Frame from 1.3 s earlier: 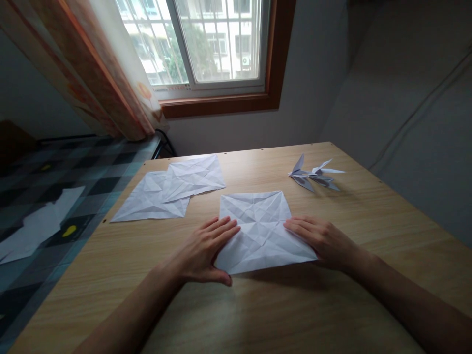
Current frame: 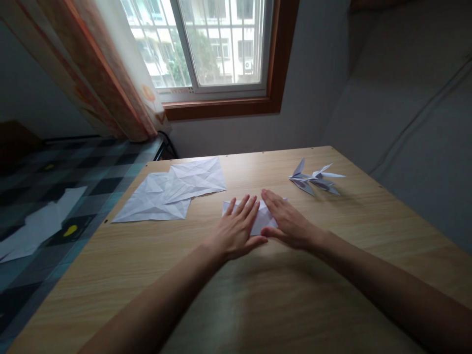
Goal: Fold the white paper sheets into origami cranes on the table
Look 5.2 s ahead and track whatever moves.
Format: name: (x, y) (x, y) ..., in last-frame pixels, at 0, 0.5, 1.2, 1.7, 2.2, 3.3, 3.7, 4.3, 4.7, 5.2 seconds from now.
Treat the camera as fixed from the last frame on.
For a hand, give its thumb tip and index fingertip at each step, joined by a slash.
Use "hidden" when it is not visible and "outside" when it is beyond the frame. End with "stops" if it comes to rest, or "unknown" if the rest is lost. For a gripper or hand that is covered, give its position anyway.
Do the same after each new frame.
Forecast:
creased white origami paper sheet: (260, 216) (261, 217) (250, 219) (249, 214) (249, 209) (249, 209) (253, 204) (266, 210) (268, 221) (264, 219)
left hand: (266, 239)/(258, 204) (253, 233)/(244, 203) (268, 251)/(262, 236) (257, 233)/(252, 237) (253, 224)/(260, 209) (257, 229)/(254, 230) (250, 223)/(247, 228) (253, 215)/(244, 201) (255, 227)/(259, 213) (251, 225)/(258, 215)
right hand: (261, 230)/(260, 197) (274, 238)/(272, 206) (268, 249)/(270, 229) (277, 236)/(270, 224) (281, 219)/(273, 210) (280, 229)/(279, 234) (284, 222)/(276, 217) (285, 211)/(293, 187) (286, 222)/(276, 211) (285, 226)/(283, 229)

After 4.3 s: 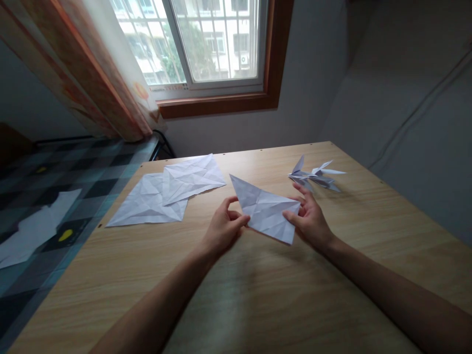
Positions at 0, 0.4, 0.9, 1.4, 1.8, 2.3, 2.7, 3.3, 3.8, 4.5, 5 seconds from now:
creased white origami paper sheet: (265, 210) (267, 222) (263, 220) (261, 218) (262, 220) (262, 220) (269, 212) (262, 214) (259, 216) (269, 214) (267, 221)
left hand: (251, 217)/(242, 202) (254, 228)/(258, 214) (250, 226)/(257, 215) (256, 230)/(260, 211) (252, 231)/(262, 220) (265, 258)/(265, 218) (254, 219)/(256, 223) (269, 232)/(244, 192) (275, 247)/(255, 196) (281, 251)/(259, 198) (257, 227)/(253, 196)
right hand: (285, 212)/(293, 185) (286, 222)/(275, 211) (285, 226)/(283, 230) (275, 218)/(269, 211) (290, 230)/(283, 231) (288, 222)/(288, 229) (292, 207)/(296, 198) (264, 219)/(266, 222) (259, 235)/(258, 215) (264, 218)/(275, 205) (274, 211)/(274, 208)

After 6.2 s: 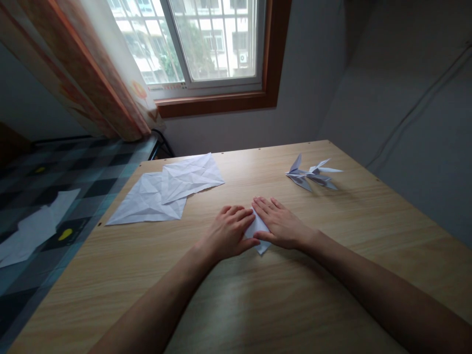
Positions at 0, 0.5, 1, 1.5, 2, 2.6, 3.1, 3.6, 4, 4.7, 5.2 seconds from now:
creased white origami paper sheet: (257, 228) (260, 225) (260, 216) (257, 214) (259, 214) (257, 217) (258, 213) (262, 214) (263, 220) (265, 224) (263, 219)
left hand: (260, 243)/(258, 221) (263, 252)/(255, 220) (259, 245)/(252, 230) (254, 238)/(250, 225) (256, 237)/(249, 228) (249, 223)/(248, 220) (250, 230)/(254, 228) (256, 230)/(254, 221) (252, 232)/(253, 226) (257, 239)/(257, 225) (260, 243)/(257, 227)
right hand: (253, 235)/(251, 206) (262, 244)/(261, 206) (274, 212)/(265, 205) (269, 224)/(262, 219) (272, 230)/(274, 229) (271, 220)/(265, 221) (273, 232)/(271, 233) (269, 241)/(263, 245) (285, 213)/(271, 214) (272, 216)/(272, 219) (266, 238)/(267, 244)

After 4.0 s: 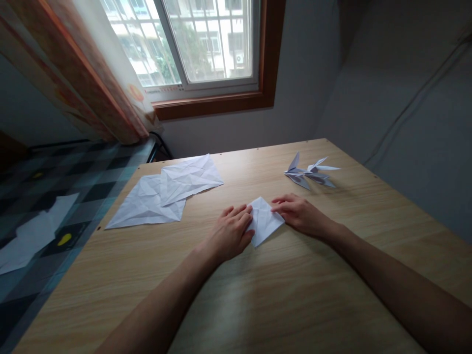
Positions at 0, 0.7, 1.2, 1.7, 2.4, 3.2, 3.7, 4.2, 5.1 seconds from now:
creased white origami paper sheet: (263, 219) (265, 223) (263, 218) (263, 223) (265, 225) (260, 212) stops
left hand: (252, 232)/(253, 225) (258, 238)/(257, 225) (261, 242)/(257, 226) (262, 244)/(258, 211) (264, 249)/(251, 232) (252, 226)/(245, 233) (261, 233)/(260, 232) (249, 233)/(251, 222) (242, 213)/(242, 215)
right hand: (284, 212)/(271, 213) (272, 215)/(271, 218) (267, 238)/(268, 243) (280, 220)/(266, 213) (287, 230)/(275, 228) (271, 224)/(274, 228) (257, 228)/(252, 222) (269, 231)/(262, 220) (278, 227)/(260, 226)

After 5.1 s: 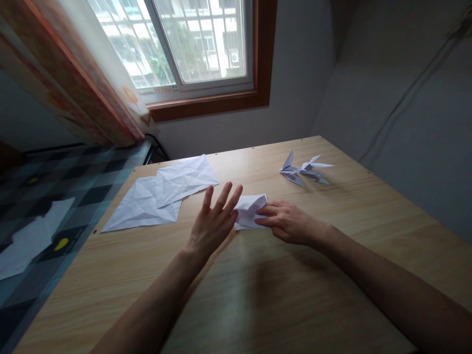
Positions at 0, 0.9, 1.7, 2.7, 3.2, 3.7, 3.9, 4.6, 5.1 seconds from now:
creased white origami paper sheet: (251, 211) (248, 217) (247, 219) (247, 215) (256, 206) (259, 213) stops
left hand: (236, 213)/(236, 215) (242, 216)/(239, 196) (244, 214)/(243, 212) (239, 211)/(236, 216) (250, 230)/(255, 225) (246, 233)/(254, 234) (246, 235)/(254, 235) stops
right hand: (272, 226)/(254, 225) (265, 228)/(252, 225) (259, 238)/(250, 236) (250, 241)/(244, 226) (268, 228)/(260, 225) (275, 219)/(275, 227) (279, 210)/(271, 220) (279, 187)/(271, 196) (276, 192)/(274, 201)

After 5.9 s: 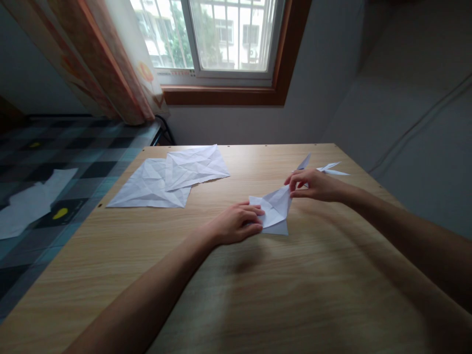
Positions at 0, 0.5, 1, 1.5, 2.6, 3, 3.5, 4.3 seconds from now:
creased white origami paper sheet: (272, 209) (272, 210) (260, 201) (259, 203) (261, 209) (258, 209) (264, 208) (269, 200)
left hand: (261, 230)/(262, 232) (255, 224)/(268, 222) (268, 235)/(269, 218) (263, 241)/(269, 230) (248, 214)/(256, 209) (262, 231)/(256, 213) (264, 235)/(258, 208) (266, 233)/(261, 200)
right hand: (290, 194)/(294, 195) (287, 188)/(287, 184) (273, 217)/(265, 207) (266, 200)/(260, 187) (276, 205)/(266, 208) (263, 218)/(258, 199) (274, 197)/(275, 184) (267, 220)/(262, 218)

